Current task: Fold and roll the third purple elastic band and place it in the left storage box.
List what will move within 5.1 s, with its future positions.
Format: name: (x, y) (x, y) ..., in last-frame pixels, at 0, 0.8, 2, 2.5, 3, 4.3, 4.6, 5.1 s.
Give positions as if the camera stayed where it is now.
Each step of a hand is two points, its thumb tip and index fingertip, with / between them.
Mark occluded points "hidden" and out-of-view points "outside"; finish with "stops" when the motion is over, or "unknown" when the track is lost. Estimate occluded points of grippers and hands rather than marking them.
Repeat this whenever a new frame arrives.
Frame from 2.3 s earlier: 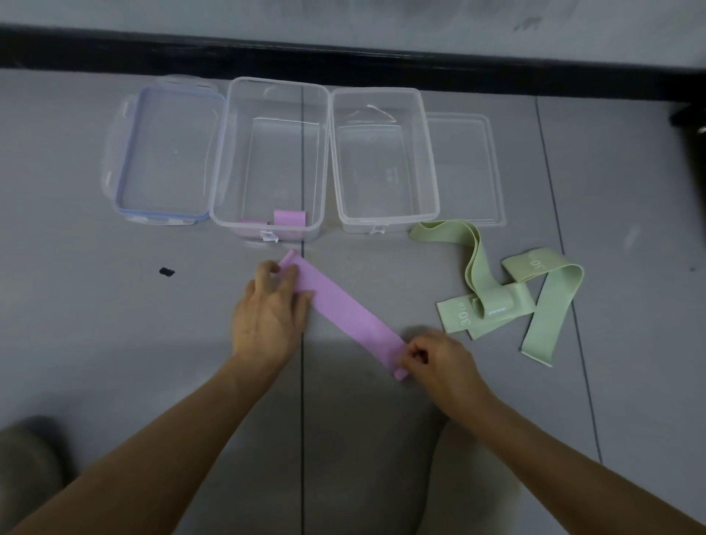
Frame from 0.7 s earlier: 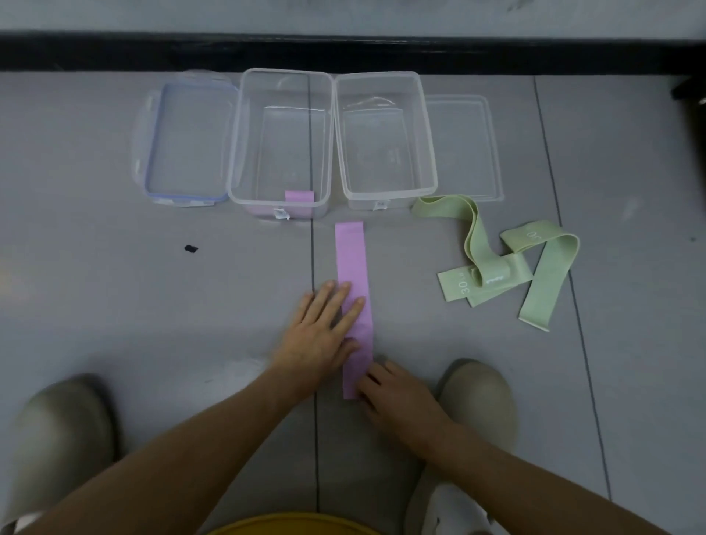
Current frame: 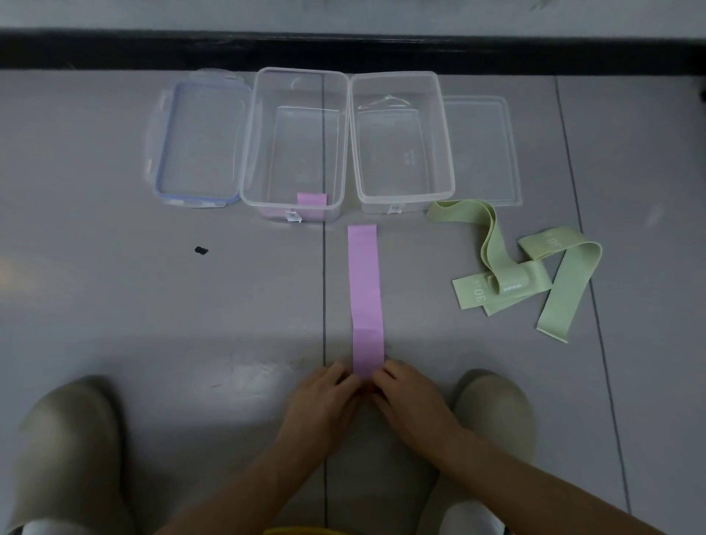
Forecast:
purple elastic band: (366, 307) (366, 304) (365, 301) (364, 301) (362, 294) stops
left hand: (365, 394)/(365, 388) (365, 391)/(360, 391) (365, 378)/(359, 375) (363, 382)/(359, 377) (363, 374)/(361, 366) (360, 361)/(355, 360) (362, 357)/(357, 355) (362, 355)/(353, 353)
right hand: (370, 390)/(369, 385) (373, 390)/(377, 387) (372, 377)/(375, 373) (369, 376)/(377, 373) (371, 369)/(369, 365) (367, 357)/(372, 354) (368, 355)/(374, 350) (369, 351)/(373, 345)

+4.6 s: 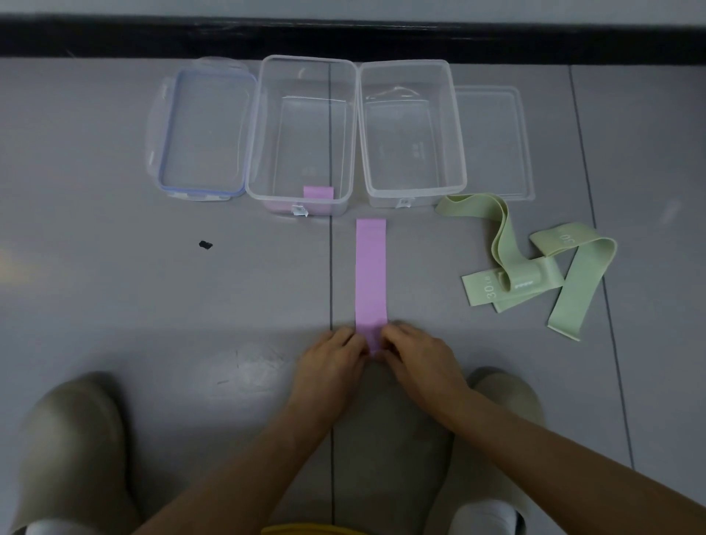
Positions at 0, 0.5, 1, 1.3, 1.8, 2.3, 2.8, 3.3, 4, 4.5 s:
purple elastic band: (372, 286) (371, 285) (371, 282) (370, 280) (371, 279) (370, 278) (370, 275) (370, 272) (372, 266) (372, 263)
left hand: (370, 354)/(364, 352) (370, 352)/(360, 350) (370, 347)/(365, 343) (369, 345)/(363, 341) (372, 335)/(360, 337) (365, 329)/(360, 331) (373, 324)/(359, 329) (357, 321)/(356, 321) (365, 317)/(360, 320) (369, 301)/(363, 300)
right hand: (376, 352)/(382, 347) (377, 348)/(381, 342) (382, 350)/(384, 343) (378, 342)/(380, 338) (376, 343)/(386, 335) (380, 333)/(384, 330) (369, 328)/(378, 323) (374, 323)/(378, 316) (374, 310)/(375, 309) (374, 318)/(375, 299)

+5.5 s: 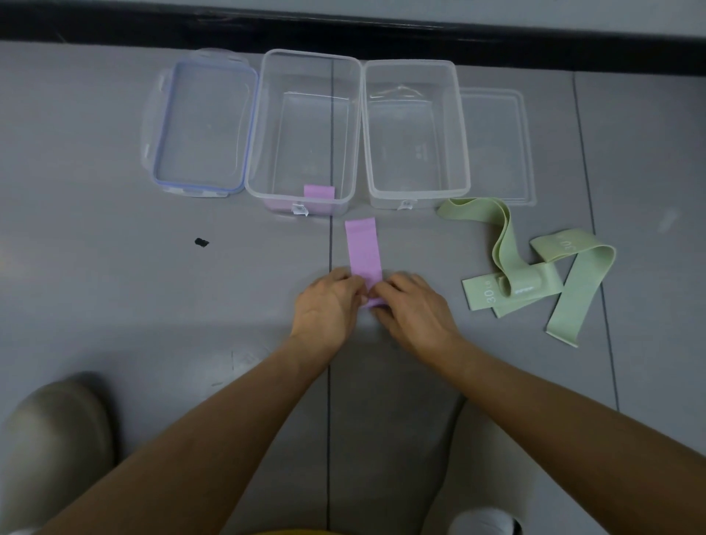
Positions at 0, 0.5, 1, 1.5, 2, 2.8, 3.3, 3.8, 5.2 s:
purple elastic band: (364, 261) (366, 257) (369, 261) (368, 258) (368, 254) (368, 248) (371, 247) (368, 254) (356, 242)
left hand: (364, 292)/(359, 293) (365, 298)/(359, 292) (369, 290)/(361, 287) (366, 290)/(354, 288) (363, 276)/(355, 275) (361, 265)/(359, 265) (360, 264)/(357, 262) (362, 275)/(352, 268) (351, 244)/(350, 236)
right hand: (376, 310)/(377, 298) (376, 297)/(373, 286) (375, 300)/(378, 289) (377, 289)/(380, 282) (375, 284)/(380, 273) (379, 273)/(378, 262) (374, 270)/(377, 256) (378, 266)/(379, 258) (357, 243)/(366, 238)

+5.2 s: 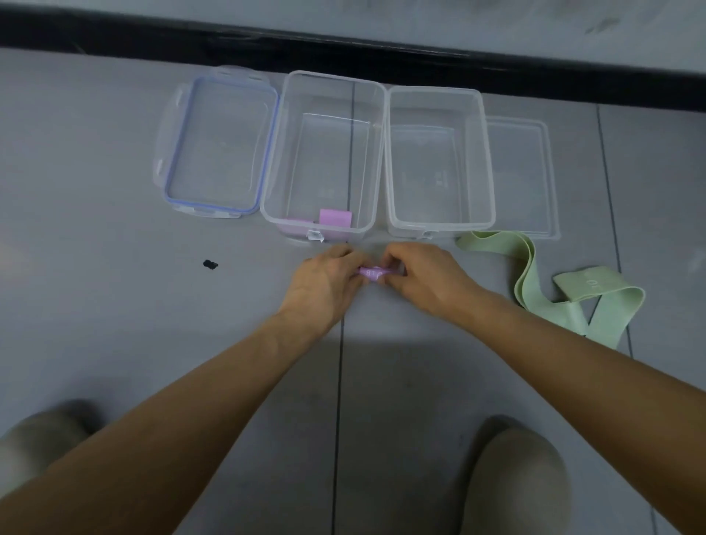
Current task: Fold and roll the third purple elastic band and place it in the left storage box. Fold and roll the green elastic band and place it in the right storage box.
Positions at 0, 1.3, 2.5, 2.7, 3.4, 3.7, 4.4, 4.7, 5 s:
purple elastic band: (374, 272) (295, 210) (300, 213) stops
green elastic band: (621, 303) (621, 303) (621, 303) (621, 303) (621, 303) (659, 307) (608, 319) (524, 298) (440, 305)
left hand: (368, 275)/(367, 266) (294, 215)/(267, 170) (331, 204)/(323, 168) (426, 226)/(425, 188) (542, 343)/(554, 312) (545, 333)/(550, 316) (559, 299)/(557, 276) (503, 296)/(505, 288) (427, 319)/(425, 313)
right hand: (375, 274)/(383, 269) (300, 209)/(299, 205) (366, 136)/(337, 139) (493, 139)/(465, 129) (597, 349)/(592, 331) (607, 331)/(608, 313) (584, 282)/(578, 282) (522, 259)/(510, 248) (442, 242)/(436, 236)

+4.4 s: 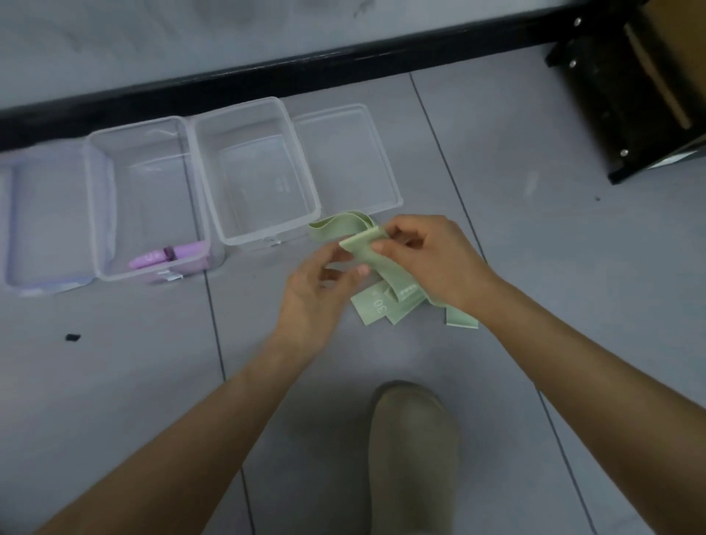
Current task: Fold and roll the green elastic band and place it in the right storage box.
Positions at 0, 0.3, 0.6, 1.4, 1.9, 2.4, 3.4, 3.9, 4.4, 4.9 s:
green elastic band: (392, 270) (293, 280) (225, 312) (235, 347) (265, 362) (270, 359) stops
left hand: (365, 264)/(361, 245) (302, 280)/(309, 272) (252, 324)/(255, 318) (264, 406)/(261, 371) (280, 435)/(278, 408) (291, 460)/(289, 445) (290, 462)/(285, 461) (288, 455)/(287, 451) (291, 451)/(285, 448) (286, 461)/(283, 463)
right hand: (375, 243)/(375, 245) (302, 243)/(293, 235) (241, 249)/(231, 246) (260, 267)/(268, 256) (289, 321)/(292, 318) (304, 470)/(296, 453) (300, 458)/(307, 450) (309, 460)/(299, 449) (313, 452)/(313, 454) (301, 446)/(312, 447)

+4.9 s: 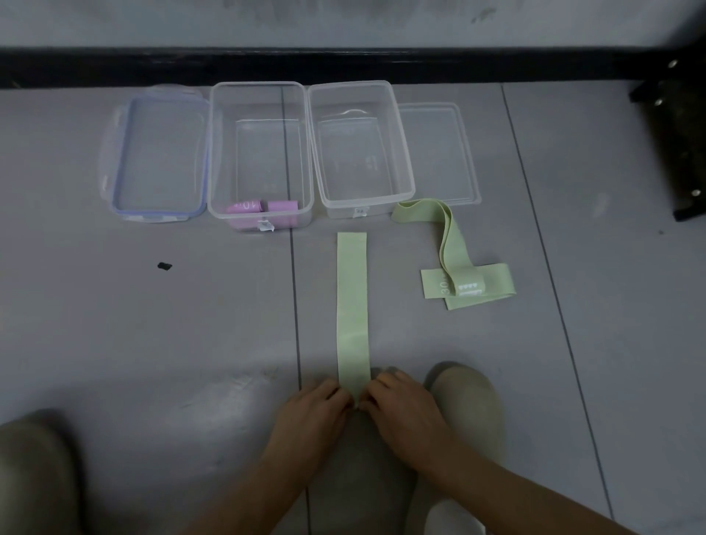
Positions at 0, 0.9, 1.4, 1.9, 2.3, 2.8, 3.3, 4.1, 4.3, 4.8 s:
green elastic band: (353, 318) (353, 315) (352, 313) (352, 308) (352, 309) (351, 308) (352, 304) (352, 302) stops
left hand: (348, 412)/(344, 414) (348, 410)/(350, 407) (350, 406)/(347, 403) (346, 410)/(352, 391) (351, 399)/(348, 398) (345, 398)/(344, 395) (345, 382)/(347, 380) (344, 371)/(340, 373) (345, 370)/(342, 372) (341, 365)/(342, 366)
right hand: (361, 403)/(371, 405) (363, 396)/(370, 400) (361, 395)/(366, 399) (363, 393)/(362, 390) (361, 390)/(368, 389) (363, 390)/(366, 388) (363, 384)/(363, 382) (362, 382)/(370, 374) (360, 374)/(369, 371) (362, 360)/(361, 361)

